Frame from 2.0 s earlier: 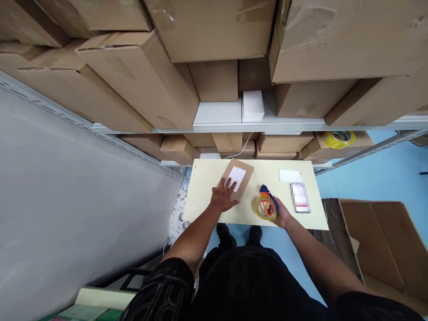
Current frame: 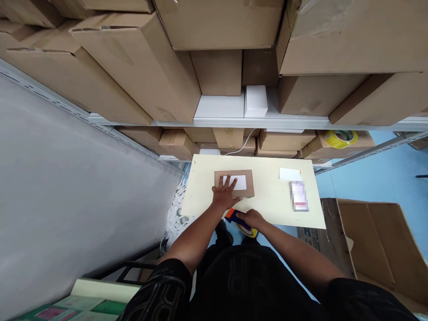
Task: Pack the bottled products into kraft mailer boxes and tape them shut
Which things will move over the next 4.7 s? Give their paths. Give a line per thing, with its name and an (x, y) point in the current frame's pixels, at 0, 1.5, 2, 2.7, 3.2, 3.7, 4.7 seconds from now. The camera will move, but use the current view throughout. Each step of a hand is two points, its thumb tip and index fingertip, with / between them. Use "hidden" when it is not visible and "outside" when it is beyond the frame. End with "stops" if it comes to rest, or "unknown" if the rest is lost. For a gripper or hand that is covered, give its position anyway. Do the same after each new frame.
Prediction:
orange and blue tape dispenser: (241, 223) (273, 201) stops
left hand: (242, 198)/(236, 179) (220, 175)/(220, 179) (216, 190)/(215, 189) (212, 188)/(213, 184) (273, 177)/(273, 177) (281, 178)/(283, 174) (301, 164)/(304, 164)

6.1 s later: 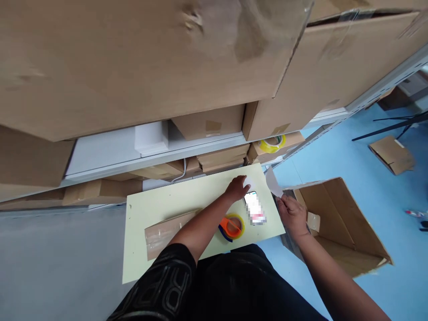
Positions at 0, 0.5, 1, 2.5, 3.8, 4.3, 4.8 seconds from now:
white shipping label: (274, 183) (218, 208) (183, 236) (138, 252) (154, 255) (151, 256) (150, 251)
left hand: (249, 185)/(248, 179) (188, 215)/(191, 217) (131, 262)/(142, 261) (101, 312)/(116, 308) (96, 310)/(111, 300) (90, 315)/(105, 307) (90, 317)/(102, 311)
right hand: (279, 200)/(276, 198) (227, 218)/(225, 206) (173, 251)/(182, 244) (101, 305)/(122, 297) (108, 312)/(98, 304) (99, 318)/(90, 314) outside

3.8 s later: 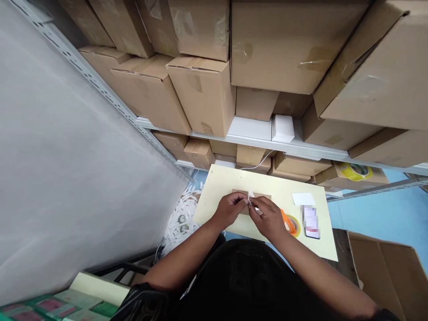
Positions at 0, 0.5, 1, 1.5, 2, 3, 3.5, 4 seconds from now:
white shipping label: (252, 199) (253, 198) (254, 194) (253, 197) (238, 195) (231, 188) (241, 196) (252, 201)
left hand: (248, 200)/(248, 202) (249, 200)/(248, 203) (248, 201)/(247, 204) (247, 204)/(245, 207) (221, 199)/(221, 201) (160, 221)/(155, 222) (221, 193)/(222, 201) (238, 198)/(237, 203)
right hand: (251, 206)/(245, 199) (251, 205)/(247, 200) (250, 206)/(247, 200) (248, 209)/(245, 203) (252, 199)/(251, 203) (242, 200)/(245, 202) (257, 209)/(255, 208) (266, 208)/(265, 209)

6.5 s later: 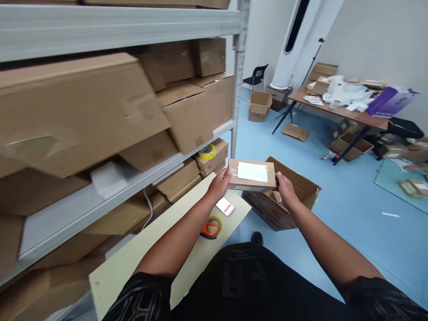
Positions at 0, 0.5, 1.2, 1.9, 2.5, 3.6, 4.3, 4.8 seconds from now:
kraft mailer box: (251, 175) (307, 167) (304, 190) hidden hidden hidden hidden hidden
white shipping label: (253, 171) (309, 165) (305, 189) hidden hidden hidden hidden hidden
left hand: (230, 171)/(231, 169) (297, 154)/(294, 154) (276, 159)/(275, 165) (208, 219)/(211, 218) outside unknown
right hand: (278, 172)/(271, 174) (334, 170)/(323, 173) (317, 177)/(312, 182) (252, 179)/(251, 184) (168, 284)/(175, 277) outside unknown

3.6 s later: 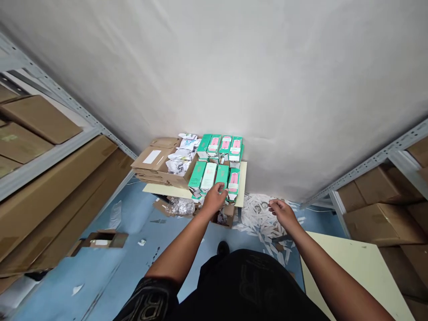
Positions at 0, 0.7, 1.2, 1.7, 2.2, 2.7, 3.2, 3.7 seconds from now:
green product carton: (222, 176) (219, 176) (222, 169) (279, 208) (357, 301) (383, 313) (381, 301) (376, 301)
left hand: (227, 190)/(226, 186) (216, 184)/(217, 182) (214, 176)/(217, 170) (267, 212)/(271, 204) (362, 297)/(353, 286) (383, 302)/(381, 302) (385, 286)/(394, 290) (387, 298)/(382, 293)
right hand: (270, 202)/(268, 204) (220, 182)/(222, 185) (223, 173)/(224, 176) (282, 216)/(281, 220) (369, 309)/(357, 307) outside/(384, 320) outside outside

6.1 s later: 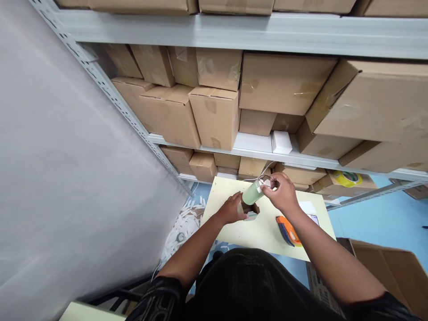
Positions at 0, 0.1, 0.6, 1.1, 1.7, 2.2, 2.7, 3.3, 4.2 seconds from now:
green product carton: (249, 210) (256, 217) stops
pale green bottle: (253, 193) (253, 194) (257, 200) (265, 194) (261, 189) (261, 196) (258, 198) (265, 195) (267, 198)
left hand: (248, 217)/(245, 193) (250, 215)/(243, 190) (249, 202)/(260, 202) (251, 196)/(262, 200) (251, 194)/(259, 193) (251, 199)/(259, 197) (248, 202)/(259, 202) (255, 203)/(263, 200) (261, 207)/(269, 205)
right hand: (264, 185)/(272, 186) (263, 182)/(271, 184) (269, 182)/(259, 179) (274, 180)/(263, 178) (270, 176)/(262, 174) (267, 181)/(262, 176) (265, 187)/(260, 184) (271, 190)/(270, 182) (277, 186)/(270, 177)

